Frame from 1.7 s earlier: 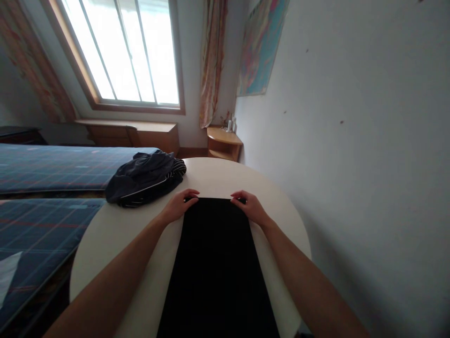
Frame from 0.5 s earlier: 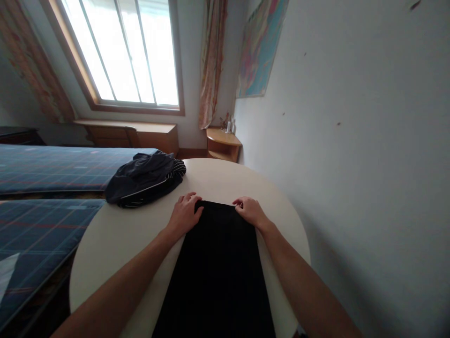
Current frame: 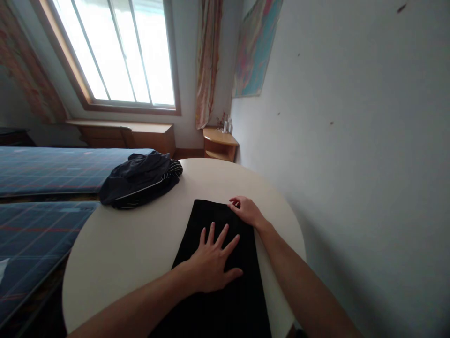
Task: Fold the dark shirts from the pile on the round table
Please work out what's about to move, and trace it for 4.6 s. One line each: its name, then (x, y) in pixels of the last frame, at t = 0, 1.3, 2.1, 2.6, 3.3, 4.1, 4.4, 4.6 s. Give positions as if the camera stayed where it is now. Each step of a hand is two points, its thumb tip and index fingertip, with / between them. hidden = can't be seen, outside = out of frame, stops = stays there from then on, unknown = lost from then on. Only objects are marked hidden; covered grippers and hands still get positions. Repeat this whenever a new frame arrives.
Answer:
black shirt: (219, 260) (211, 262) (213, 262) (213, 262) (219, 254) (217, 246) (222, 232) (223, 230)
left hand: (244, 275)/(240, 238) (194, 211)/(192, 207) (194, 208)/(195, 204) (191, 207)/(195, 201) (235, 255)/(234, 230) (249, 286)/(250, 247) (249, 276)/(246, 248) (241, 274)/(252, 248)
right hand: (229, 205)/(228, 203) (223, 210)/(224, 208) (231, 203)/(231, 197) (229, 205)/(226, 201) (229, 209)/(231, 201) (225, 210)/(227, 199) (236, 204)/(243, 199) (242, 201)/(247, 199)

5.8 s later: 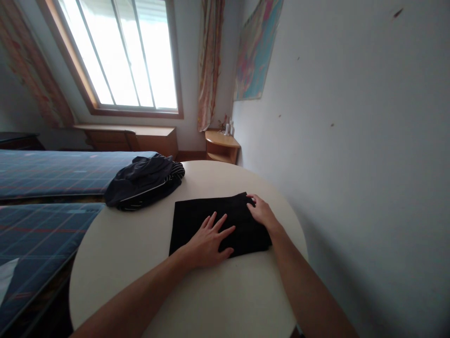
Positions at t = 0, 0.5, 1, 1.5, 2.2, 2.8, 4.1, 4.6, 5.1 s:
black shirt: (219, 226) (222, 227) (222, 226) (228, 224) (214, 226) (205, 228) (211, 214) stops
left hand: (232, 252)/(236, 227) (224, 233)/(224, 213) (221, 231)/(222, 212) (206, 218)/(207, 205) (189, 204)/(194, 204) (185, 199)/(190, 196) (188, 201)/(188, 196) stops
right hand: (248, 203)/(247, 194) (250, 199)/(245, 192) (248, 201)/(243, 197) (253, 198)/(250, 195) (218, 187)/(216, 184) (184, 212)/(185, 207) (212, 242)/(196, 228) (202, 237)/(192, 229) (198, 247)/(188, 238)

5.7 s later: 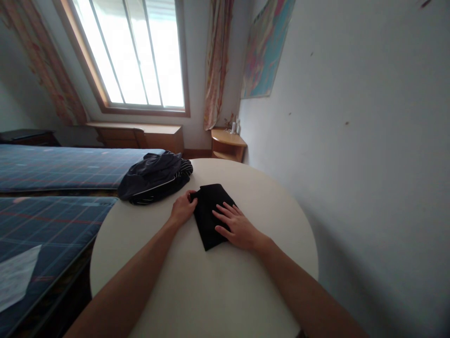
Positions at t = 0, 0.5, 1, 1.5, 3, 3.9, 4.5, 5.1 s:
black shirt: (217, 215) (216, 215) (216, 219) (216, 219) (219, 224) (221, 228) stops
left hand: (196, 198)/(196, 193) (201, 199)/(201, 187) (214, 214)/(214, 199) (215, 214)/(215, 199) (217, 218)/(218, 202) (219, 223)/(224, 207) stops
right hand: (215, 227)/(211, 209) (214, 226)/(208, 217) (224, 217)/(217, 210) (221, 225)/(219, 207) (221, 224)/(221, 210) (226, 217)/(227, 213) (226, 217)/(227, 213) (223, 220)/(223, 209)

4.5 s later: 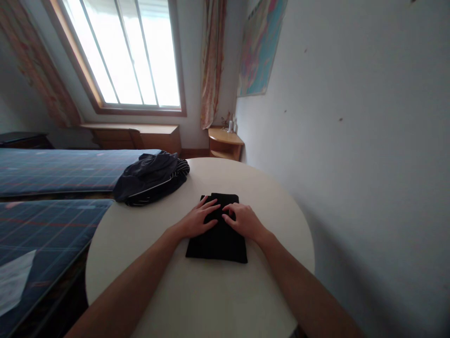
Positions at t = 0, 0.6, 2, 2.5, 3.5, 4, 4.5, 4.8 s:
black shirt: (218, 228) (217, 228) (221, 237) (221, 236) (228, 218) (256, 189) (256, 177) (257, 175)
left hand: (216, 222)/(221, 206) (215, 220)/(220, 205) (210, 213)/(214, 202) (207, 211)/(214, 199) (206, 206)/(207, 199) (208, 212)/(208, 203) stops
right hand: (223, 216)/(223, 212) (220, 218)/(220, 208) (213, 228)/(214, 209) (209, 234)/(209, 212) (215, 245)/(205, 223) (254, 199)/(245, 193) (257, 190)/(252, 179) (258, 189)/(255, 178)

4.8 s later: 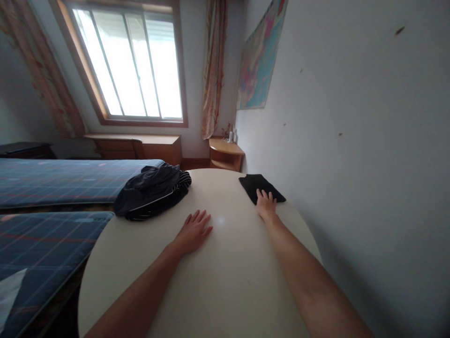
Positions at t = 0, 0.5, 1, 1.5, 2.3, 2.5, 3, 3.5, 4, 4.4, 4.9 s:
navy polo shirt with white trim: (150, 189) (150, 189) (151, 189) (168, 193) (192, 214) (192, 214) (193, 214) (196, 215) (199, 216) stops
left hand: (211, 227)/(211, 217) (208, 223)/(207, 213) (174, 210)/(165, 201) (203, 215)/(212, 202) (211, 220)/(213, 214) (212, 221)/(214, 217) (214, 236)/(218, 217) (203, 210)/(200, 202) (197, 211)/(194, 209) stops
right hand: (260, 202)/(258, 190) (251, 205)/(257, 196) (246, 208)/(253, 199) (233, 217)/(231, 199) (244, 199)/(244, 203) (243, 201)/(244, 204) (246, 200)/(245, 203) (245, 201)/(244, 200) (243, 203)/(242, 201) stops

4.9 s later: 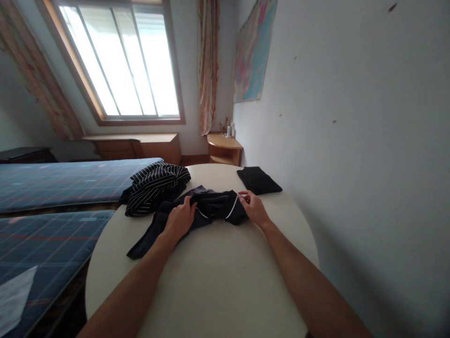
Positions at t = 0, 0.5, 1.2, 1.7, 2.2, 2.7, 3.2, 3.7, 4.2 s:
navy polo shirt with white trim: (197, 210) (199, 214) (199, 216) (204, 215) (210, 227) (205, 211) (210, 218) (208, 217) (208, 211)
left hand: (195, 203)/(191, 202) (193, 202)/(190, 200) (193, 204)/(190, 198) (191, 193)/(187, 191) (208, 223)/(213, 206) (188, 199)/(190, 189) (197, 211)/(201, 203) (198, 210)/(193, 207) (187, 198)/(189, 195)
right hand: (239, 196)/(238, 194) (233, 203)/(233, 192) (235, 211)/(228, 203) (248, 194)/(249, 184) (238, 211)/(235, 199) (247, 196)/(247, 188) (245, 200)/(245, 190) (247, 201)/(247, 190) (250, 201)/(249, 191)

